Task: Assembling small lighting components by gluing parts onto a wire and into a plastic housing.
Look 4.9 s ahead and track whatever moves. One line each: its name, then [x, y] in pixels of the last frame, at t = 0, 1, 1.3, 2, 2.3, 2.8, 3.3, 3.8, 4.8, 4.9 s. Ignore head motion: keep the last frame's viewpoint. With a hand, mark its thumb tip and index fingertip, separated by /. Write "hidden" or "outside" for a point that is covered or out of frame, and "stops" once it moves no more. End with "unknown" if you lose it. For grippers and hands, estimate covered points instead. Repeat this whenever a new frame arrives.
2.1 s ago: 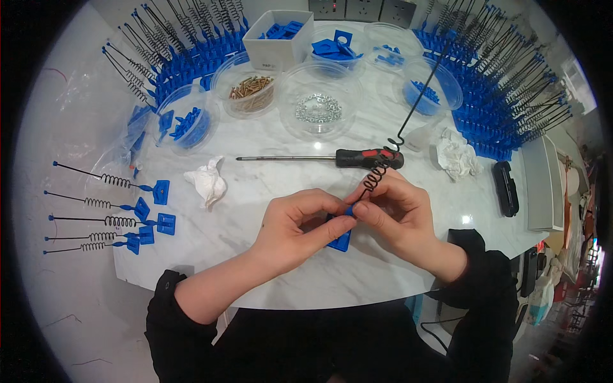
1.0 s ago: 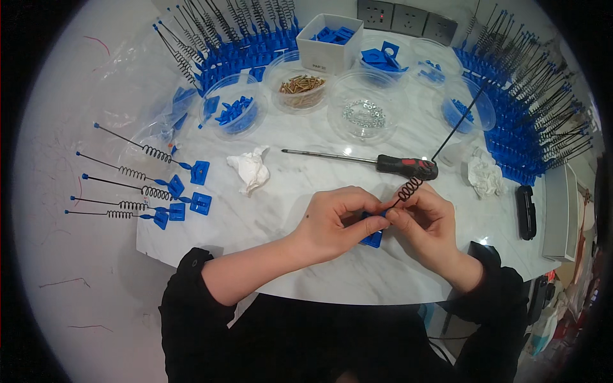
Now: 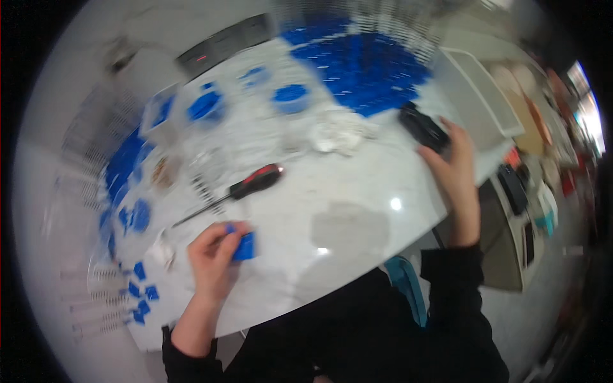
coiled wire assembly with blue base: [204, 191] [182, 184] [171, 179] [166, 190] [183, 193] [196, 179] [252, 197] [288, 211] [269, 212] [259, 215]
black plastic cover: [423, 127] [579, 300] hidden [520, 245] [420, 141] [398, 148] stops
left hand: [234, 237]/[236, 228] [204, 223]/[215, 219] [195, 215]/[204, 205] [188, 222]/[194, 216] [221, 226]/[224, 219] [231, 230]/[234, 219] [252, 245]/[254, 233] [261, 245]/[259, 231] stops

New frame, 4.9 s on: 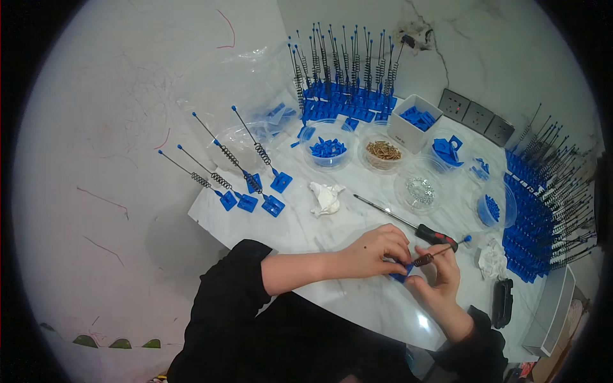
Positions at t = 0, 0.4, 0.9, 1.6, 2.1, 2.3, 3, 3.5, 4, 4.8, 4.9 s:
coiled wire assembly with blue base: [423, 259] [362, 264] [173, 204] [189, 186] stops
left hand: [398, 273]/[405, 263] [362, 286]/[367, 277] [200, 216]/[198, 211] [213, 203]/[209, 199] [181, 214]/[165, 209] [215, 240]/[179, 224] [406, 252]/[422, 231] [405, 249]/[417, 231] [404, 244]/[413, 229] stops
right hand: [407, 276]/[418, 253] [422, 274]/[425, 251] [431, 262]/[424, 255] [432, 259]/[421, 257] [406, 281]/[411, 288] [392, 295]/[415, 300] [379, 309]/[400, 306] [381, 309]/[404, 307] [380, 307]/[401, 305] [579, 272]/[589, 262] unknown

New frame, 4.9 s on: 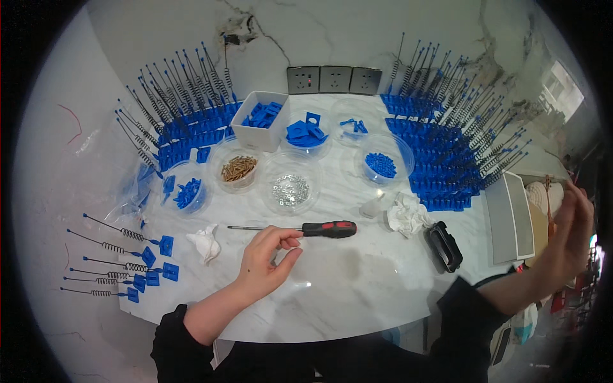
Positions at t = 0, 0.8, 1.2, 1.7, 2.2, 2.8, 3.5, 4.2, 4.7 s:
black coiled wire: hidden hidden hidden hidden hidden [315, 251] [283, 261] [278, 248] [279, 247]
left hand: [296, 252]/[298, 237] [294, 247]/[295, 233] [293, 246]/[294, 232] [304, 245]/[305, 231] [311, 246]/[312, 231] [279, 260]/[275, 238] [273, 257]/[269, 241] [265, 238]/[264, 228] [268, 236]/[268, 226]
right hand: [553, 197]/[559, 185] [502, 219]/[503, 214] [503, 212]/[505, 205] [553, 207]/[555, 203] [555, 205]/[553, 197] [331, 263]/[338, 259] [385, 246]/[408, 222] [508, 226]/[508, 221] [510, 216]/[511, 218]

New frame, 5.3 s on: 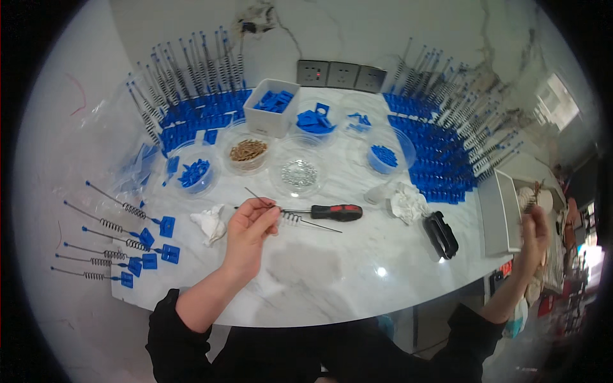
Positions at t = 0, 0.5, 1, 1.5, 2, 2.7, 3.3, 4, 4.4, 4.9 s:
black coiled wire: [290, 217] [283, 214] [267, 214] [309, 233] stops
black coiled wire: [532, 201] [360, 200] [349, 206] [324, 233] [314, 234] [293, 213] [291, 208] [304, 219] [295, 211] [295, 211]
tiny blue plastic cap: hidden hidden hidden hidden hidden hidden [382, 147] hidden hidden [308, 260]
left hand: [274, 211]/[272, 203] [267, 207]/[257, 194] [253, 204]/[229, 185] [256, 204]/[239, 182] [314, 267]/[309, 256] [307, 248]/[298, 239] [303, 242]/[294, 235] [291, 242]/[283, 230] [308, 270]/[309, 252] [301, 268]/[302, 258]
right hand: [527, 219]/[527, 211] [362, 217]/[351, 227] [347, 226]/[349, 231] [331, 252]/[334, 247] [319, 258]/[323, 245] [394, 158]/[395, 155] [384, 155]/[386, 151] [362, 215]/[358, 210] [320, 262]/[319, 255] [315, 261]/[312, 258]

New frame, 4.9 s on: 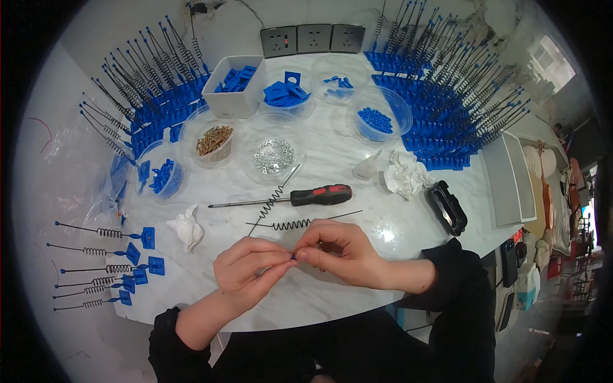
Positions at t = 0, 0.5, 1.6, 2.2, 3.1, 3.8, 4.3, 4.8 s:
tiny blue plastic cap: [293, 257] [279, 237] [239, 217] [259, 223] [295, 242] [295, 248] [290, 248] [291, 250]
small translucent glue bottle: [367, 168] [367, 168] [369, 165] [388, 177] [337, 228] [340, 225] [341, 225] [335, 232]
left hand: [287, 265]/[285, 256] [276, 246]/[274, 234] [239, 222]/[238, 212] [261, 231]/[256, 221] [294, 254]/[289, 241] [298, 259]/[286, 253] [295, 256]/[257, 251] [296, 258]/[256, 254]
right hand: [301, 257]/[297, 253] [319, 252]/[309, 232] [369, 173]/[377, 159] [381, 187]/[388, 155] [347, 240]/[335, 214] [354, 238]/[349, 208] [354, 239]/[353, 202] [349, 245]/[349, 215]

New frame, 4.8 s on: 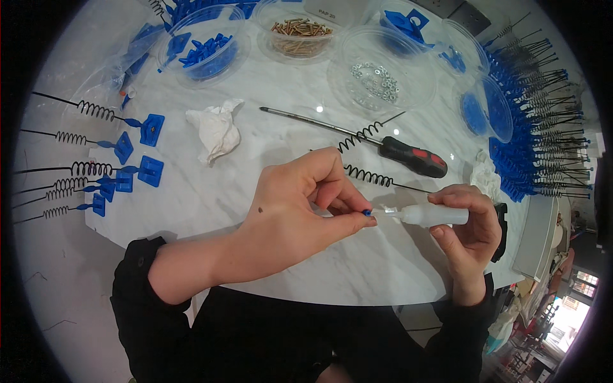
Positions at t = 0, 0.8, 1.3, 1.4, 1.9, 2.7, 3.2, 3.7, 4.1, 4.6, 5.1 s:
black coiled wire: [360, 137] [360, 137] [360, 137] [360, 137] [360, 137] [360, 137] [360, 137] [360, 137] [368, 132] [374, 166] [436, 222]
tiny blue plastic cap: [367, 213] [369, 213] [368, 212] [368, 212] [368, 212] [366, 214] [364, 196] [354, 166] [356, 177] [332, 131] [348, 160]
small translucent glue bottle: [433, 214] [433, 219] [434, 221] [432, 220] [437, 221] [493, 159] [466, 146] [468, 154] stops
left hand: [362, 223]/[320, 202] [362, 223]/[324, 202] [362, 223]/[324, 202] [362, 222]/[324, 203] [361, 219]/[324, 203] [362, 218]/[319, 198] [358, 202]/[312, 173] [354, 174]/[285, 140] [354, 183]/[286, 144] [337, 142]/[249, 106] [349, 167]/[284, 135]
right hand: [427, 232]/[446, 200] [430, 234]/[444, 204] [431, 234]/[445, 208] [430, 234]/[444, 208] [432, 234]/[449, 208] [480, 169]/[498, 153] [457, 155]/[482, 132] [404, 189]/[407, 172] [365, 169]/[350, 143] [378, 191]/[371, 173] [438, 258]/[435, 243]

